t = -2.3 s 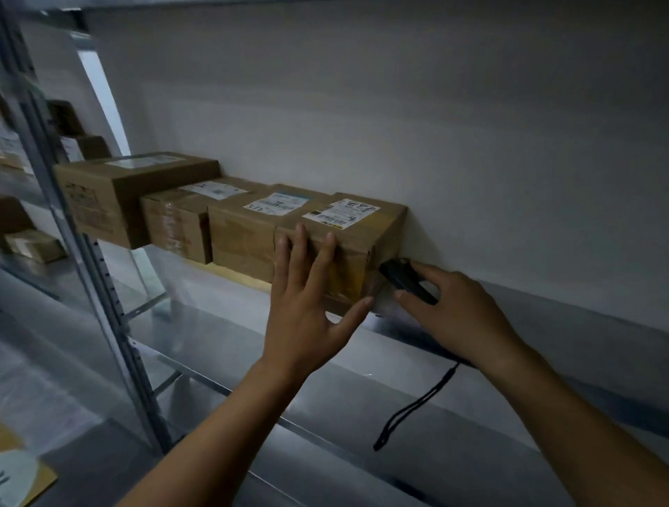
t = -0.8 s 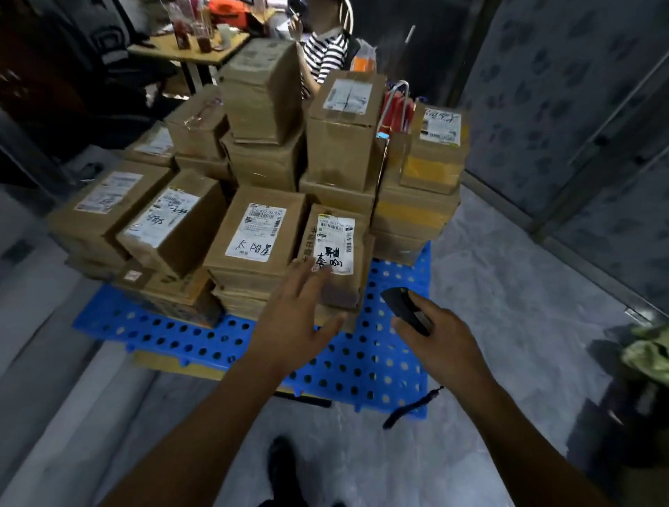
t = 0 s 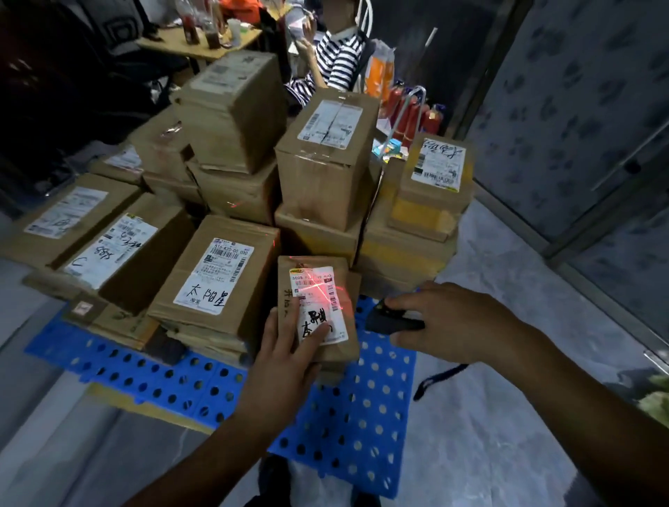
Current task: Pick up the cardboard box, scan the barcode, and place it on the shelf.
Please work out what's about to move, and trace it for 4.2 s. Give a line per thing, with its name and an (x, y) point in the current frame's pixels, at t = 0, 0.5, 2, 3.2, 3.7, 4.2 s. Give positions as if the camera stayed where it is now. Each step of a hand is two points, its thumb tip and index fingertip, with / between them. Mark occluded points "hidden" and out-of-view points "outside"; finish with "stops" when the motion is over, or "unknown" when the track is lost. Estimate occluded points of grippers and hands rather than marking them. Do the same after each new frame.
black handheld barcode scanner: (391, 320) (418, 338) hidden outside (42, 489) (365, 389)
small cardboard box with bold handwriting: (317, 308) (325, 339) hidden hidden hidden hidden
left hand: (320, 364)/(325, 317) (336, 392)/(326, 345) unknown
right hand: (389, 333)/(381, 293) (414, 356)/(411, 312) unknown

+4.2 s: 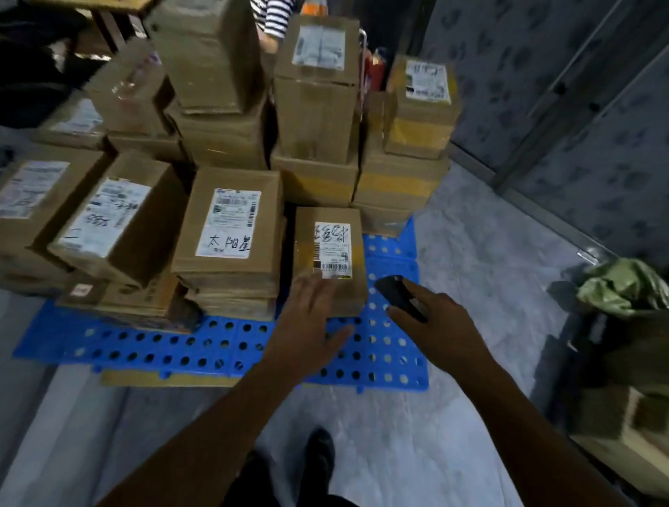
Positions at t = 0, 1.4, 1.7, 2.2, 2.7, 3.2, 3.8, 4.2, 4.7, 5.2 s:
black handheld barcode scanner: (399, 297) (458, 295) (427, 332) (239, 495) hidden hidden hidden hidden (233, 396) (394, 301)
cardboard box with yellow tape stripe: (329, 258) (341, 287) (332, 343) outside hidden hidden hidden hidden hidden hidden
left hand: (351, 323)/(332, 273) (377, 338)/(356, 301) (404, 404)/(356, 367) outside unknown
right hand: (390, 308)/(404, 275) (463, 312)/(443, 273) (432, 348)/(410, 312) outside/(205, 470) unknown

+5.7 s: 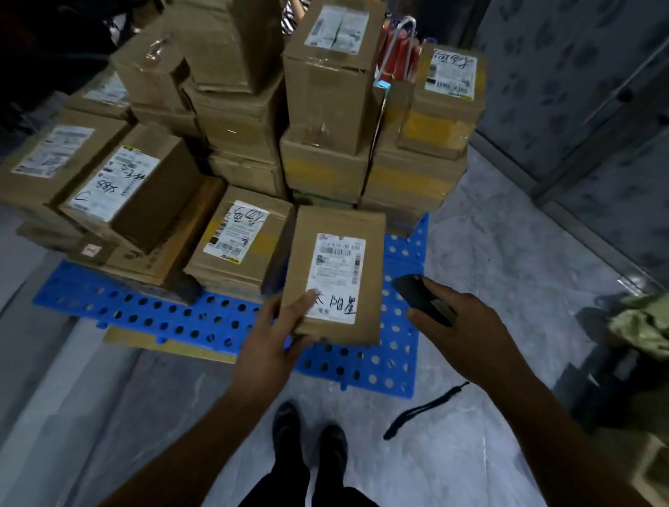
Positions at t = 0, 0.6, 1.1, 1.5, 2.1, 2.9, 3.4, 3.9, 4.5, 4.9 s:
black handheld barcode scanner: (421, 298) (393, 305) (426, 311) (447, 312) (137, 353) hidden hidden outside (166, 267) (297, 269)
plain cardboard box with three handwritten characters: (334, 274) (346, 289) (347, 286) (351, 293) outside hidden hidden hidden hidden hidden
left hand: (313, 334)/(312, 290) (334, 342)/(329, 301) (330, 340)/(332, 295) (360, 352)/(347, 313) outside unknown
right hand: (409, 311)/(418, 276) (388, 316)/(393, 285) (426, 321)/(421, 288) (447, 324)/(431, 295) (130, 386)/(100, 322) unknown

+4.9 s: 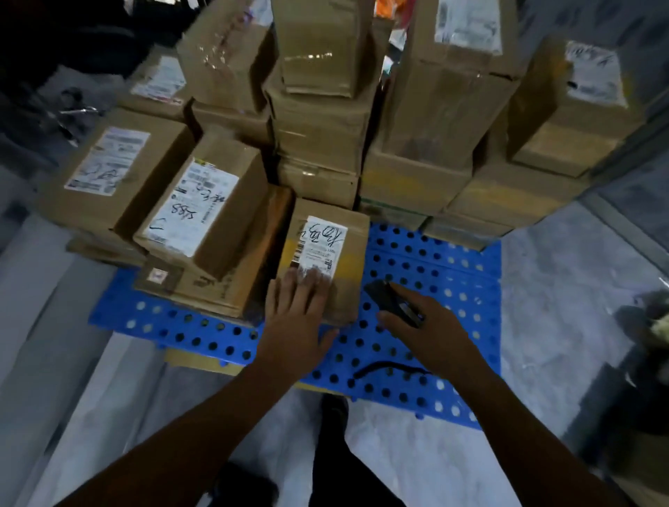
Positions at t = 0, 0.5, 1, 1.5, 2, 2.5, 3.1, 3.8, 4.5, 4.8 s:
black handheld barcode scanner: (392, 302) (400, 300) (420, 314) (389, 359) outside hidden hidden outside (335, 306) (436, 330)
cardboard box with yellow tape stripe: (324, 259) (339, 269) (338, 276) (284, 361) outside hidden hidden hidden hidden hidden
narrow cardboard box marked 5885: (202, 206) (202, 206) (202, 206) (202, 206) (202, 206) (202, 206) (202, 206) (202, 206) (226, 208) (352, 278)
left hand: (337, 328)/(324, 280) (343, 328)/(324, 279) (348, 332)/(313, 287) (300, 456)/(232, 396) unknown
right hand: (382, 313)/(392, 281) (400, 314)/(392, 270) (423, 328)/(403, 284) (382, 392)/(376, 316) outside unknown

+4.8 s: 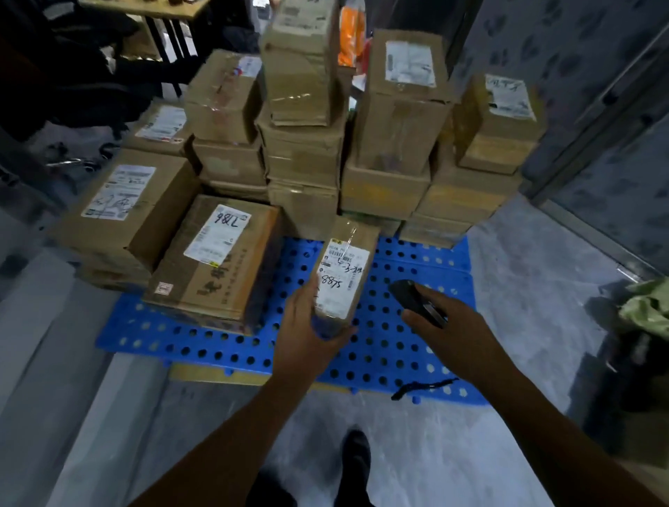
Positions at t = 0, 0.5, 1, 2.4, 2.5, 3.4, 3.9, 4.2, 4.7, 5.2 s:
black handheld barcode scanner: (416, 302) (428, 318) (429, 318) outside outside outside (177, 204) (175, 225) (356, 240) (437, 312)
narrow cardboard box marked 5885: (342, 275) (374, 304) (357, 301) hidden hidden hidden hidden hidden hidden hidden
long cardboard box with scribbled label: (125, 207) (125, 207) (125, 207) (125, 207) (125, 207) (125, 207) (113, 199) (101, 211) (246, 236) (372, 293)
left hand: (354, 328)/(314, 276) (380, 359)/(352, 314) (377, 356)/(337, 318) unknown
right hand: (404, 311)/(413, 281) (428, 330)/(422, 296) (430, 331)/(419, 292) outside outside outside (159, 210)/(180, 192) (156, 230)/(180, 210) (345, 250)/(351, 217) (435, 325)/(429, 291)

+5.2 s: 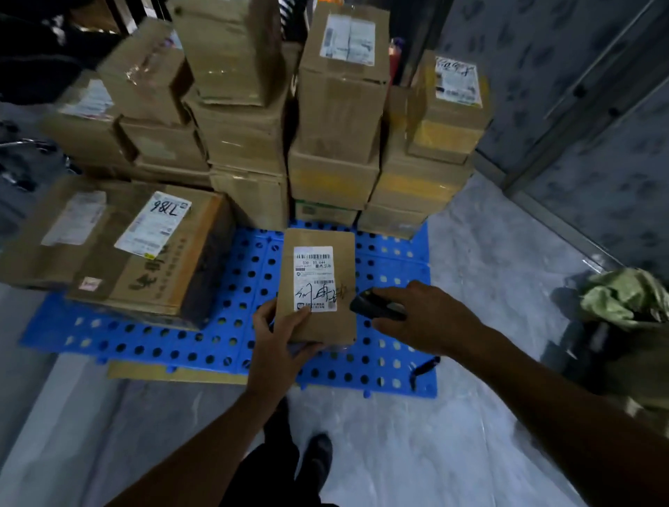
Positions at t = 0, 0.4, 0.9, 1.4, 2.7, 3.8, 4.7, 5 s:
black handheld barcode scanner: (376, 306) (372, 299) (391, 294) (300, 294) hidden outside (229, 269) (243, 268)
long cardboard box with scribbled label: (317, 286) (317, 279) (315, 280) (202, 316) hidden hidden hidden hidden
printed cardboard box marked 7186: (154, 251) (154, 251) (154, 251) (154, 251) (154, 251) (154, 251) (202, 260) (199, 264)
left hand: (320, 342)/(304, 308) (319, 344)/(310, 302) (317, 340)/(305, 302) (242, 387)/(174, 353) unknown
right hand: (372, 320)/(371, 285) (368, 309)/(364, 278) (387, 304)/(388, 280) (296, 310)/(291, 269) unknown

